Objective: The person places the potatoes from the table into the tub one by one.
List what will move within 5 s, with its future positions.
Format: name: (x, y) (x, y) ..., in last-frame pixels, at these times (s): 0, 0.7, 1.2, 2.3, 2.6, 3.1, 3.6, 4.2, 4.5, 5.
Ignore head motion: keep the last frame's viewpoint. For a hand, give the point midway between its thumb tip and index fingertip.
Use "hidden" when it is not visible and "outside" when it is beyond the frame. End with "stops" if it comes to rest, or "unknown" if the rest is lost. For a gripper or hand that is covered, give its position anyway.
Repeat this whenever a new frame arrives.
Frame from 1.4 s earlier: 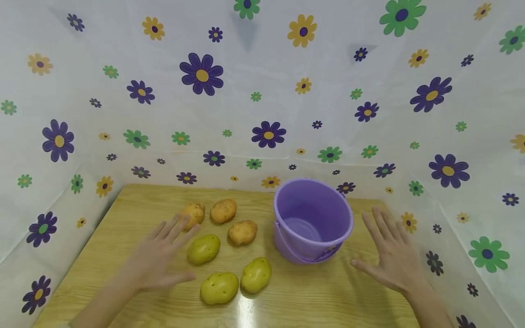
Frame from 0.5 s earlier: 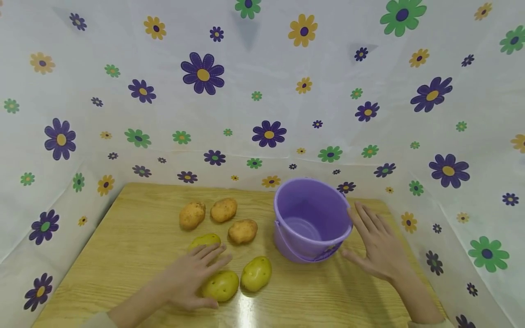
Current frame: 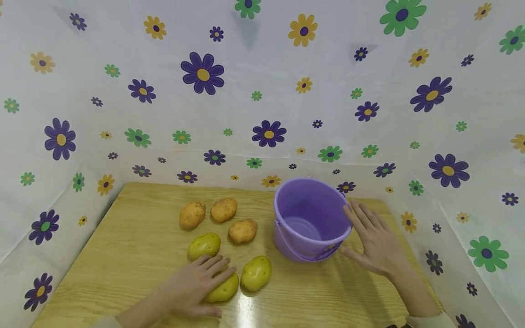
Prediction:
yellow-green potato: (220, 286) (221, 287) (221, 288) (226, 280) (229, 273) (242, 265) (251, 255) (261, 240) (267, 234) (276, 229)
left hand: (232, 286) (235, 284) (236, 285) (238, 275) (240, 268) (253, 261) (262, 250) (270, 236) (276, 231) (286, 226)

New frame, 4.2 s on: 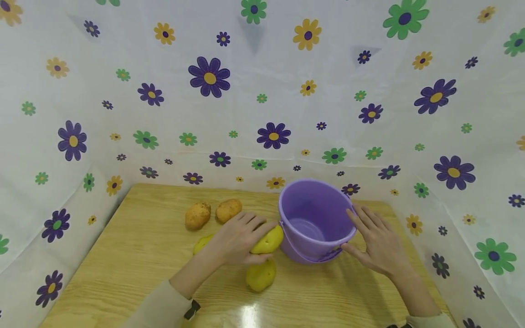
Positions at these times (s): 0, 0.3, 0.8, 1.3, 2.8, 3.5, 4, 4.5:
yellow-green potato: (266, 240) (271, 234) (280, 229) (292, 226) (308, 215) (307, 214) (307, 223) (308, 231)
left hand: (275, 236) (281, 231) (290, 226) (300, 224) (316, 213) stops

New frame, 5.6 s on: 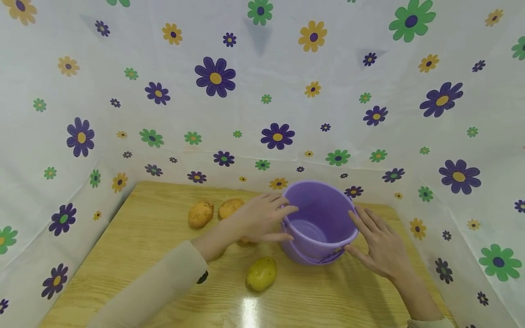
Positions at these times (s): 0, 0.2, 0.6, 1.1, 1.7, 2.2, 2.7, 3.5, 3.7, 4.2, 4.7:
left hand: (295, 222) (291, 225) (283, 235) (273, 248) (270, 262) (271, 272) (272, 272) (274, 274) (274, 275) (272, 274) (270, 275)

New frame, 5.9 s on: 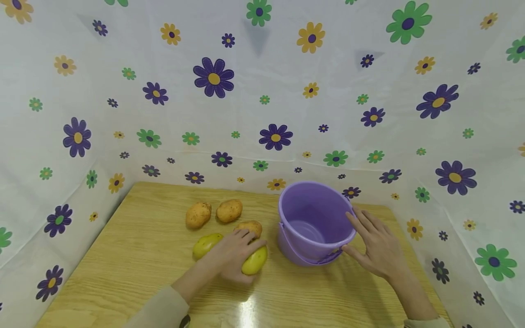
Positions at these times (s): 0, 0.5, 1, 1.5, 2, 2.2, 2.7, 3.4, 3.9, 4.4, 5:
yellow-green potato: (253, 259) (255, 243) (254, 231) (263, 223) (272, 216) (277, 216) (289, 217) (300, 217) (308, 217) (313, 216) (315, 214)
left hand: (264, 255) (264, 239) (265, 227) (273, 220) (282, 214) (287, 213) (298, 215) (309, 215) (316, 216) (321, 215) (322, 213)

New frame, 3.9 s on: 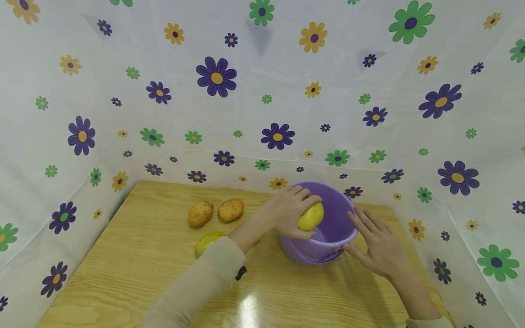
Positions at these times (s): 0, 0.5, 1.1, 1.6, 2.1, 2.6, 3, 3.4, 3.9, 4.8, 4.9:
yellow-green potato: (310, 216) (314, 214) (316, 213) (316, 214) (316, 233) stops
left hand: (318, 215) (322, 214) (323, 212) (322, 214) (324, 214) (323, 214) (320, 215) (315, 216) (306, 220) (285, 222) (283, 222)

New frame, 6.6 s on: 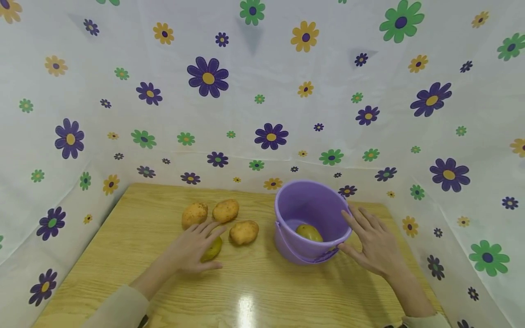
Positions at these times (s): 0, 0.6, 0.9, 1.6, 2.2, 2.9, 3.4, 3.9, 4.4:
yellow-green potato: (208, 249) (208, 249) (208, 249) (208, 248) (209, 248) (210, 251) (216, 248) (224, 245) (236, 242)
left hand: (228, 242) (225, 247) (223, 247) (223, 245) (222, 244) (221, 245) (227, 240) (235, 236) (245, 234)

